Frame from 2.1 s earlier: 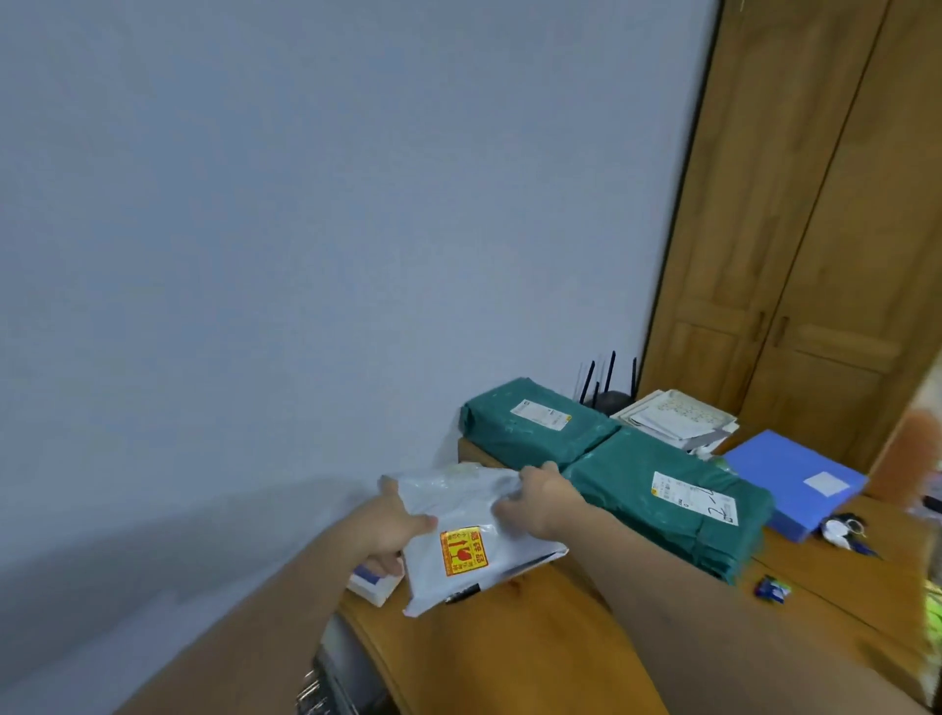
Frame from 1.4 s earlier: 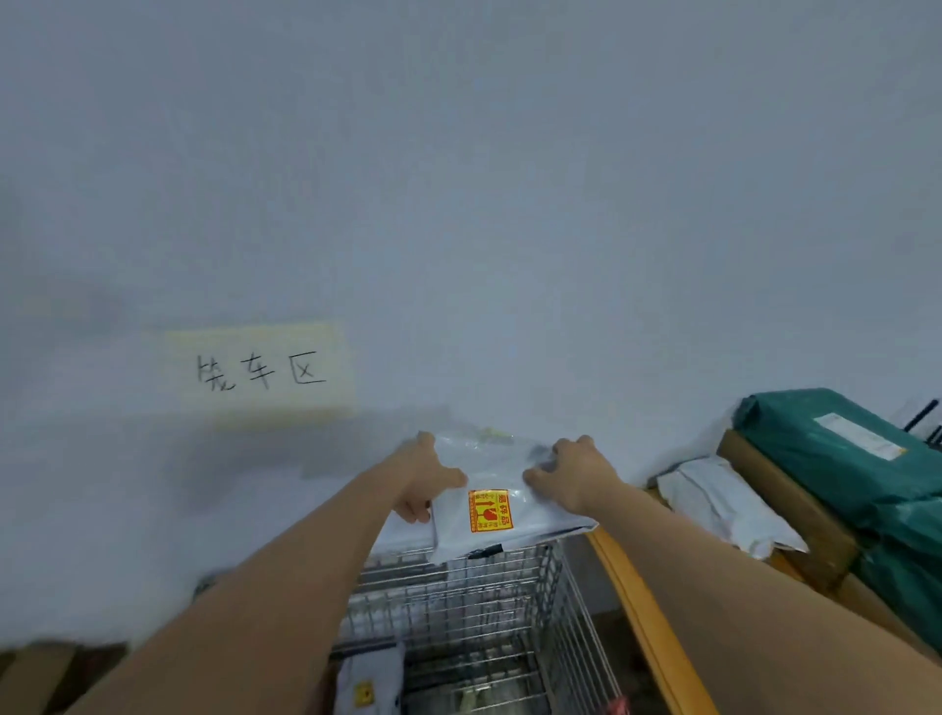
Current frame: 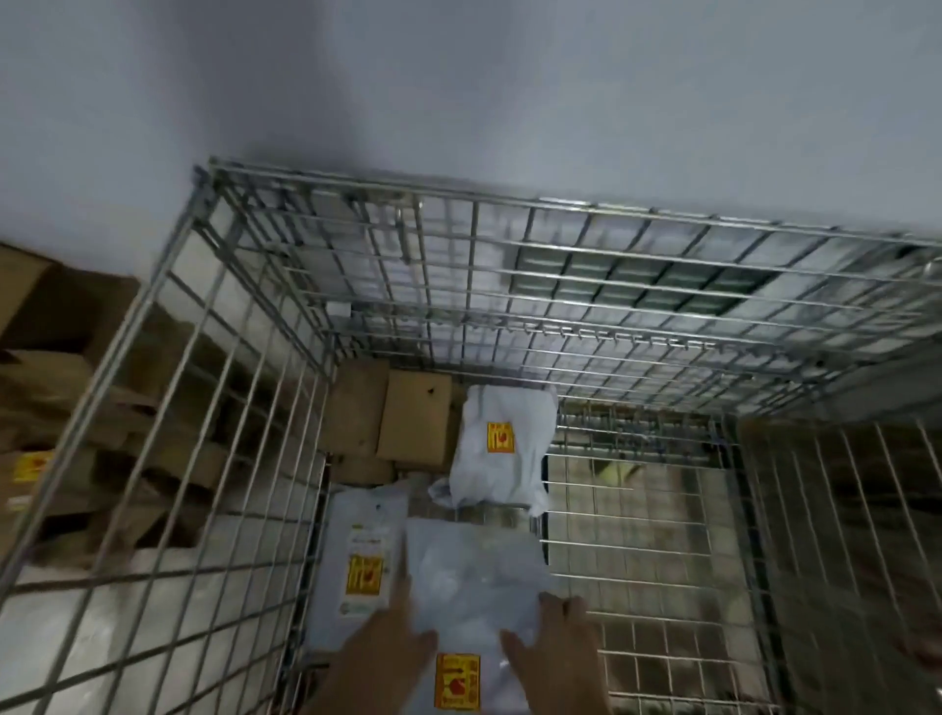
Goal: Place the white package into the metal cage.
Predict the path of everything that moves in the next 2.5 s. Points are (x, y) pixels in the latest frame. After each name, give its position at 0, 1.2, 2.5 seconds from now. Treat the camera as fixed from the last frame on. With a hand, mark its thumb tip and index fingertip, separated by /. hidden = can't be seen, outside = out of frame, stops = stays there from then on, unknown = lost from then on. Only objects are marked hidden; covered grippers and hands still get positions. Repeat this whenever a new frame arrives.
flat white package with yellow sticker: (471, 612) (451, 587) (445, 610)
small light brown cardboard box: (415, 417) (415, 417) (421, 478)
left hand: (433, 612)/(402, 555) (406, 589)/(388, 570) (398, 513)/(383, 486)
right hand: (496, 620)/(543, 579) (498, 581)/(516, 546) (429, 498)/(436, 516)

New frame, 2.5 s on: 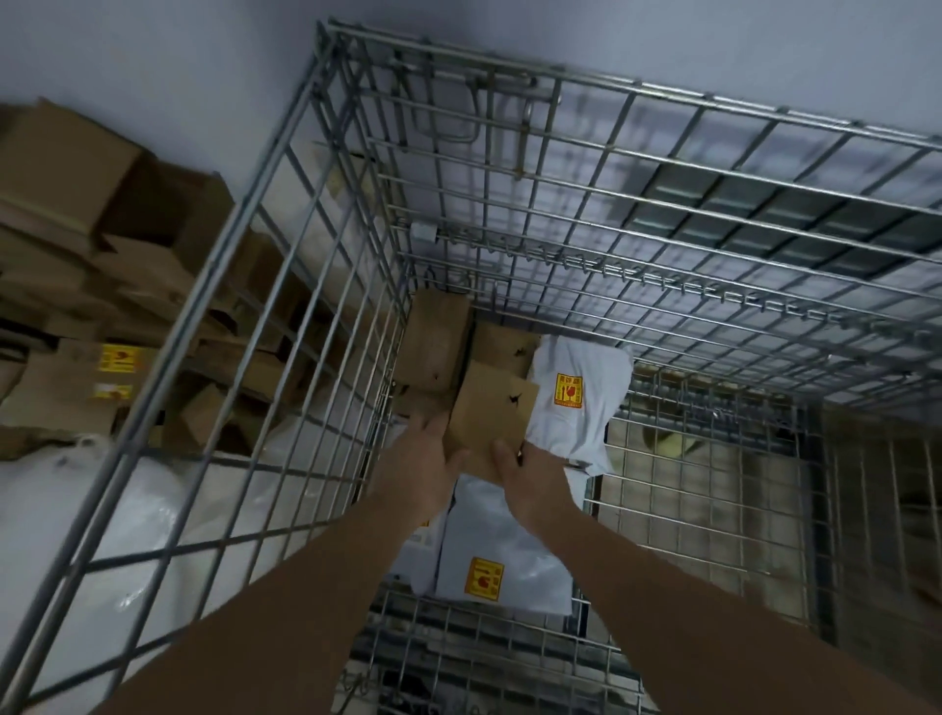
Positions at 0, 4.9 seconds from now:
small light brown cardboard box: (490, 417) outside
left hand: (467, 447)/(451, 419) (513, 687)/(459, 640)
right hand: (499, 437)/(500, 457) (626, 617)/(621, 543)

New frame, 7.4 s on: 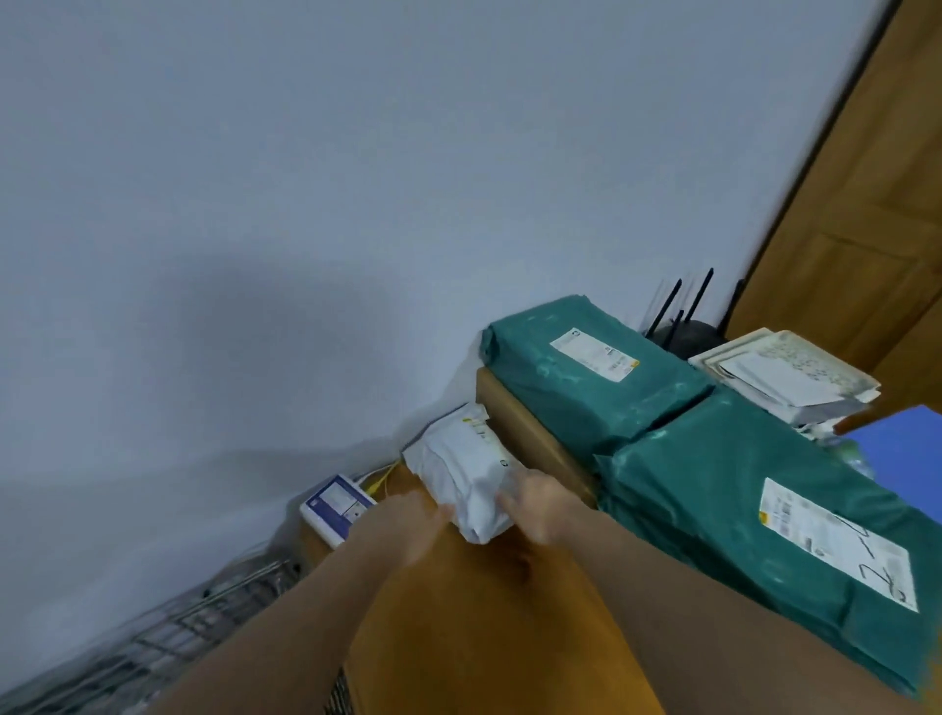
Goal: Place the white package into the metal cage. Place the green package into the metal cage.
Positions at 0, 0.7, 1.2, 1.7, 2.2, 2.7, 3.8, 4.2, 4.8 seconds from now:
crumpled white package with shipping label: (467, 469) (458, 474) (434, 403) outside outside outside outside outside hidden
left hand: (438, 499)/(422, 514) (456, 495)/(448, 500) (403, 399)/(411, 417) outside outside outside outside outside outside

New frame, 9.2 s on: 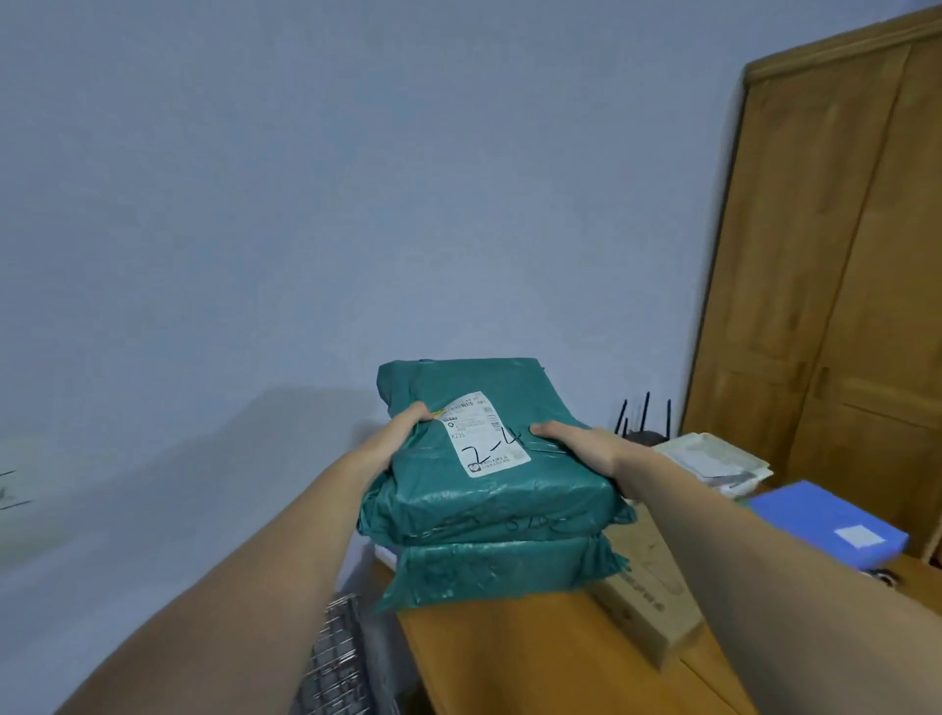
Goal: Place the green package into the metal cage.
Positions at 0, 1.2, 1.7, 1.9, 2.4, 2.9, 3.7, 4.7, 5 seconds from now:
green package bundle marked 2-4: (486, 469) outside outside outside outside outside outside hidden hidden
left hand: (438, 418)/(443, 436) outside outside unknown
right hand: (528, 428)/(544, 453) outside outside outside outside outside outside (181, 421)/(237, 389) (396, 504)/(458, 477)

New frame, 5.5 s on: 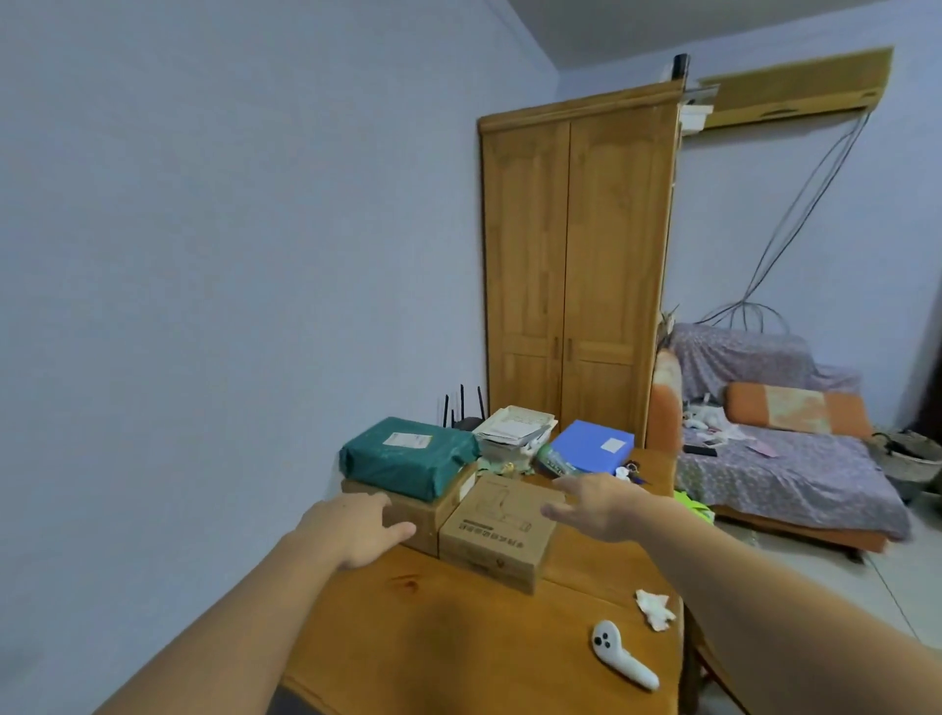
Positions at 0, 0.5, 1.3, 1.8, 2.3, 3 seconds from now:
flat cardboard box with printed tool drawing: (500, 526) (500, 526) (500, 526) (503, 538) (502, 546) (499, 504)
left hand: (415, 521)/(389, 497) (458, 528)/(426, 519) (488, 521)/(462, 532) (511, 518)/(497, 552) (506, 541)/(482, 576) (503, 520)/(488, 530)
right hand: (537, 503)/(556, 477) (560, 504)/(567, 489) (561, 496)/(565, 493) (531, 495)/(543, 482) (532, 502)/(542, 492) (543, 466)/(562, 463)

